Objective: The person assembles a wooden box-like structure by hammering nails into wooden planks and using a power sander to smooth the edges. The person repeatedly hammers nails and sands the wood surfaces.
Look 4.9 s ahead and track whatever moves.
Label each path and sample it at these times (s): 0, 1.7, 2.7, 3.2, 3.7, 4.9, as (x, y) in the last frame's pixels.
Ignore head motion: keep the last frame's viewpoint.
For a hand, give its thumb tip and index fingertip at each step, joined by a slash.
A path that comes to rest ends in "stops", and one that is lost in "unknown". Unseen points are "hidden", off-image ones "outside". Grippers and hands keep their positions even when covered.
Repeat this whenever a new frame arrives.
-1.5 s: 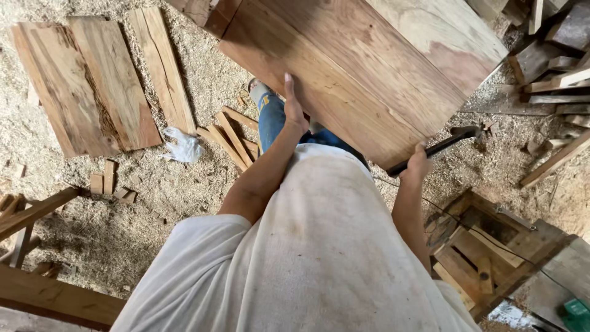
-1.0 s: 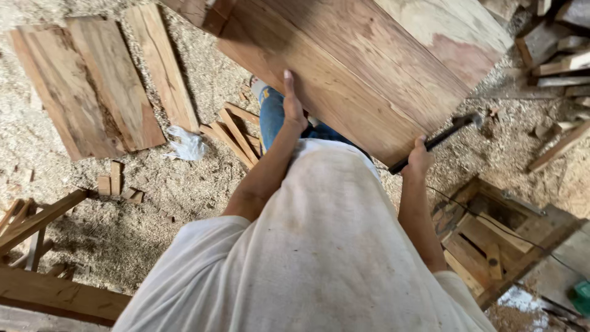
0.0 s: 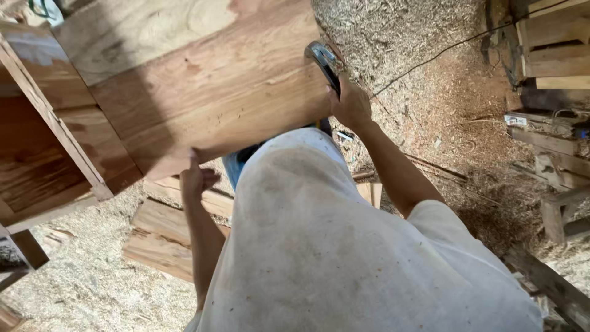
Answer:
black-handled claw hammer: (329, 72) (237, 106) (259, 104) (259, 109) (263, 115) (169, 148)
wide panel of joined wooden planks: (198, 74) (151, 129) stops
left hand: (193, 149)/(203, 158) (116, 212)/(127, 208) unknown
right hand: (329, 89)/(338, 82) (248, 113)/(244, 102) (257, 116)/(271, 109) (261, 126)/(274, 122) (257, 125)/(268, 124) (172, 154)/(184, 142)

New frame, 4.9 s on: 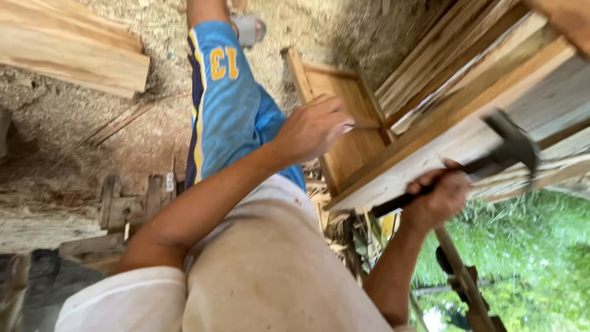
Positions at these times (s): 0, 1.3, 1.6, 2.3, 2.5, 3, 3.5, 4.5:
black-handled claw hammer: (470, 171) (461, 137) (486, 162) (521, 178) (474, 131) (543, 252) (493, 104) (458, 107)
right hand: (465, 174)/(448, 162) (449, 151)/(438, 142) (458, 169)/(453, 156) (460, 185)/(450, 172) (445, 155)/(435, 151) (532, 266)/(518, 237) (540, 95)/(522, 94) (502, 97)/(475, 88)

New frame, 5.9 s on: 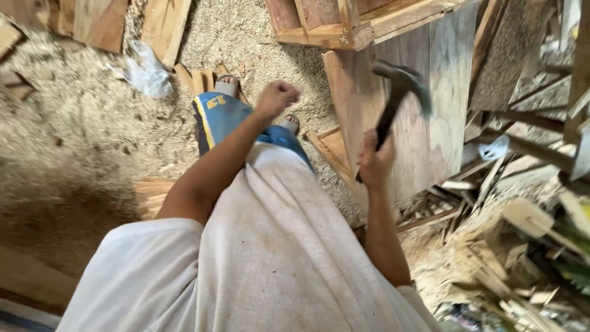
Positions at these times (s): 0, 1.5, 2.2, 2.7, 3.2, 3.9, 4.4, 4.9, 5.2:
black-handled claw hammer: (389, 111) (365, 93) (405, 92) (385, 76) (468, 91) (453, 91) (398, 82) (404, 168) (402, 167)
left hand: (301, 90)/(293, 95) (331, 74)/(341, 73) (334, 64)/(345, 61) (350, 58)/(356, 60) (305, 133)/(308, 134) (299, 139)/(300, 136) (319, 136)/(320, 132) (362, 144)/(361, 140) (359, 140)/(359, 138)
right hand: (371, 130)/(367, 132) (373, 109)/(378, 108) (382, 103)/(387, 100) (380, 100)/(386, 96) (437, 109)/(444, 114) (414, 116)/(437, 114) (384, 103)/(390, 113) (397, 181)/(394, 181) (394, 185)/(394, 182)

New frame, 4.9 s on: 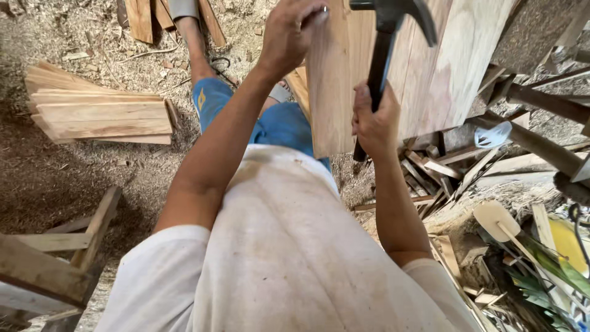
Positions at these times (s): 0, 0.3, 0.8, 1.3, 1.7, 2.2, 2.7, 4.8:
black-handled claw hammer: (380, 65) (377, 60) (362, 47) (348, 35) (356, 44) (351, 16) (355, 42) (356, 110)
left hand: (322, 13)/(322, 5) (320, 7)/(320, 3) (316, 3)/outside (306, 0)/outside (327, 41)/(316, 35) stops
right hand: (364, 84)/(360, 91) (356, 90)/(360, 92) (345, 79)/(355, 79) (345, 76)/(355, 78) (352, 84)/(356, 76) (347, 67)/(350, 66) (349, 64)/(356, 58) (343, 120)/(344, 140)

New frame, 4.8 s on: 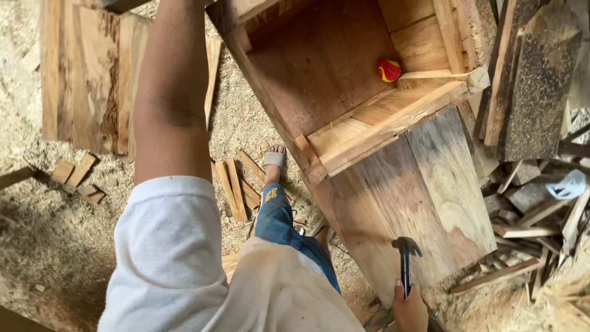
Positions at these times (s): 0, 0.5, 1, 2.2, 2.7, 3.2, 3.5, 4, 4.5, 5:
black-handled claw hammer: (406, 266) (398, 281) (395, 269) (423, 310) (412, 310) (429, 319) (409, 315) (412, 304) (445, 315) (403, 283)
right hand: (398, 280)/(405, 290) (389, 289)/(393, 301) (388, 281)/(394, 283) (419, 324)/(417, 313) (413, 322)/(415, 315) outside/(426, 327) outside/(418, 327) (414, 322)/(416, 319) (424, 326)/(419, 314) (401, 297)/(404, 291)

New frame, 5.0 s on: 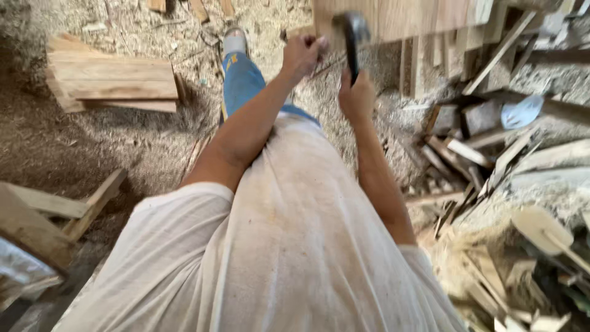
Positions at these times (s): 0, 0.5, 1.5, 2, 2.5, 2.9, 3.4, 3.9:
black-handled claw hammer: (352, 51) (346, 31) outside outside outside outside outside outside
left hand: (326, 34)/(324, 42) (272, 42)/(267, 51) unknown
right hand: (343, 70)/(348, 76) (344, 53)/(351, 56) (288, 65)/(288, 70) (277, 69)/(274, 76) (259, 129)/(245, 141) (281, 187)/(274, 184) (306, 194)/(298, 190) (313, 274)/(312, 271)

